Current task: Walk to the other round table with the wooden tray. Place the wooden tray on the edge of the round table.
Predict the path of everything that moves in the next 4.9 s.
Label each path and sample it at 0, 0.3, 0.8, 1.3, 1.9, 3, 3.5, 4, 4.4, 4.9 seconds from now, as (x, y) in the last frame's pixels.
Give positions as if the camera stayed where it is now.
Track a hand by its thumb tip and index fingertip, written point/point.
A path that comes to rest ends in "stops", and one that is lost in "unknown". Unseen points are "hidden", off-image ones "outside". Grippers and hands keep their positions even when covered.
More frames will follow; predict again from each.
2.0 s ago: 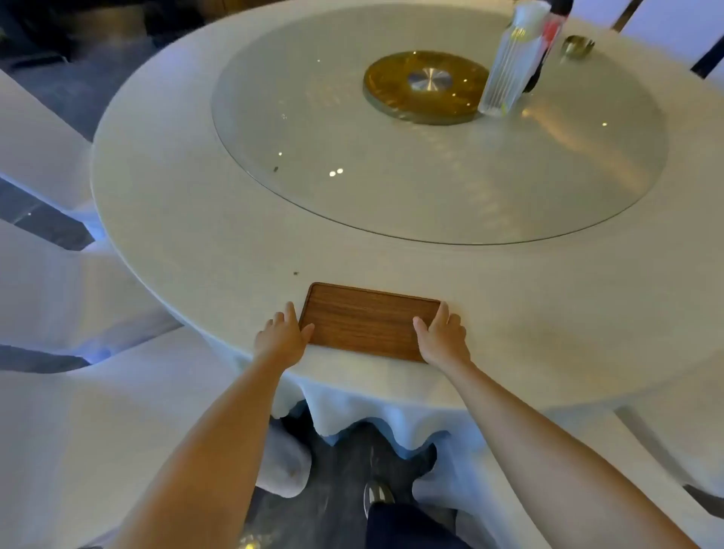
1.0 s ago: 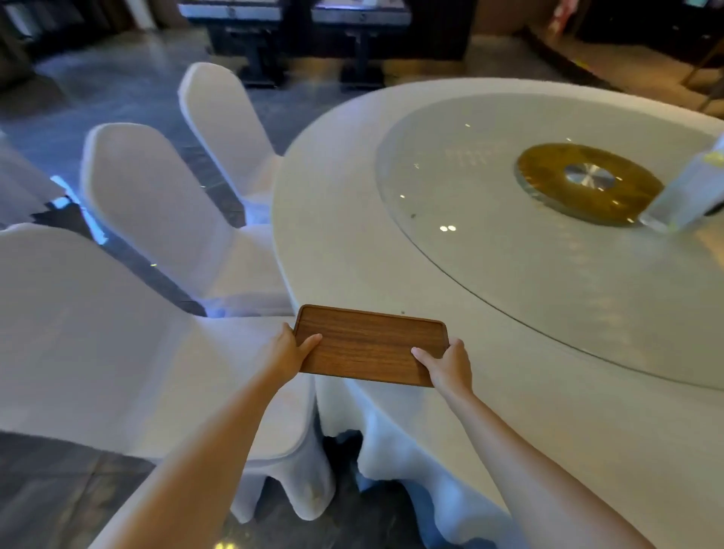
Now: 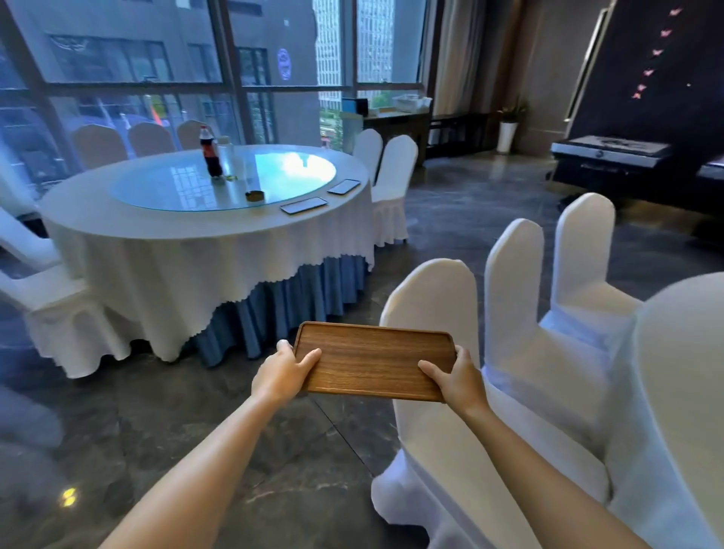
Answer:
brown wooden tray: (374, 361) (323, 309) (312, 235) (305, 216) (306, 196) (306, 199) (304, 204) stops
left hand: (316, 345)/(294, 356) (273, 304)/(252, 313) (275, 234)/(259, 244) (277, 216)/(267, 224) (280, 198)/(274, 206) (282, 204)/(281, 212) (282, 210)/(280, 218) stops
right hand: (418, 360)/(446, 344) (360, 304)/(383, 290) (339, 232)/(359, 226) (327, 214)/(346, 211) (323, 194)/(336, 191) (326, 190)/(326, 196) (323, 194)/(324, 199) stops

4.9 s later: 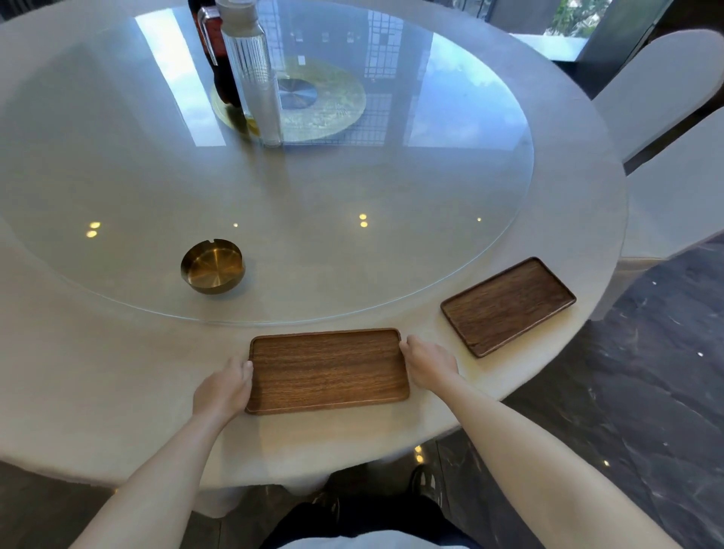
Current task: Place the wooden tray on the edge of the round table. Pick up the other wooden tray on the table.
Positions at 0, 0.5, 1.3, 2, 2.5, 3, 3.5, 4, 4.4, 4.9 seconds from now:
dark wooden tray: (508, 307) (508, 307) (503, 308) (476, 299) (360, 323) (329, 365) (327, 368) (327, 367) (327, 364) (352, 359)
left hand: (243, 358)/(238, 371) (382, 311)/(375, 325) (457, 318)/(443, 329) (412, 291)/(408, 312) (277, 317)/(273, 334) (248, 352)/(241, 368) (247, 358)/(242, 371) (264, 357)/(242, 367) (286, 367)/(251, 374) (311, 354)/(273, 359)
right hand: (406, 341)/(411, 351) (511, 283)/(513, 287) (558, 285)/(561, 290) (544, 294)/(539, 311) (435, 312)/(441, 340) (403, 359)/(410, 383) (401, 363)/(406, 382) (393, 351)/(405, 357) (372, 362)/(393, 364) (397, 366)/(419, 363)

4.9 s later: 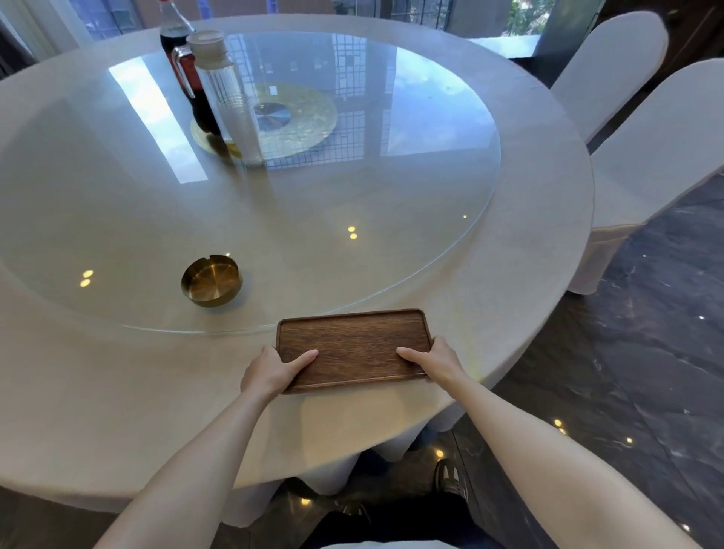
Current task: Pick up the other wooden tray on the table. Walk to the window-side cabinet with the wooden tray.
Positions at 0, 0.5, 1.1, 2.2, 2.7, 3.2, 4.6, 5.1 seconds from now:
dark wooden tray: (354, 349) (481, 304) outside outside outside outside outside outside
left hand: (314, 348)/(280, 360) (445, 288)/(408, 296) (723, 204)/(668, 216) outside outside outside outside outside
right hand: (397, 348)/(419, 345) (532, 314)/(549, 320) outside outside outside outside outside outside

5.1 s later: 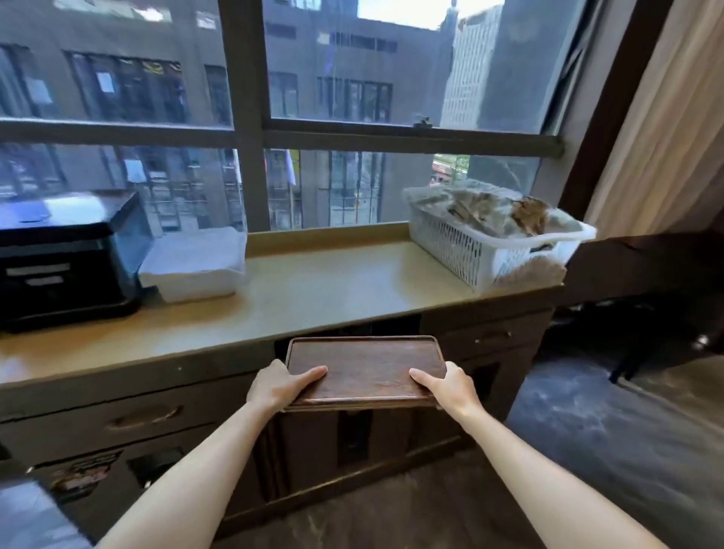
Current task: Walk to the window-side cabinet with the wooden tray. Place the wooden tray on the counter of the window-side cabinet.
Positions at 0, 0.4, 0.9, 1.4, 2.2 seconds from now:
dark wooden tray: (363, 369) (357, 295) (330, 259) (318, 251) (318, 250)
left hand: (326, 364)/(292, 378) (331, 291)/(309, 305) (308, 257)/(288, 269) (300, 250)/(281, 262) (300, 247)/(280, 257)
right hand: (409, 368)/(427, 369) (388, 292)/(400, 297) (353, 257)/(364, 263) (339, 247)/(351, 252) (339, 247)/(348, 253)

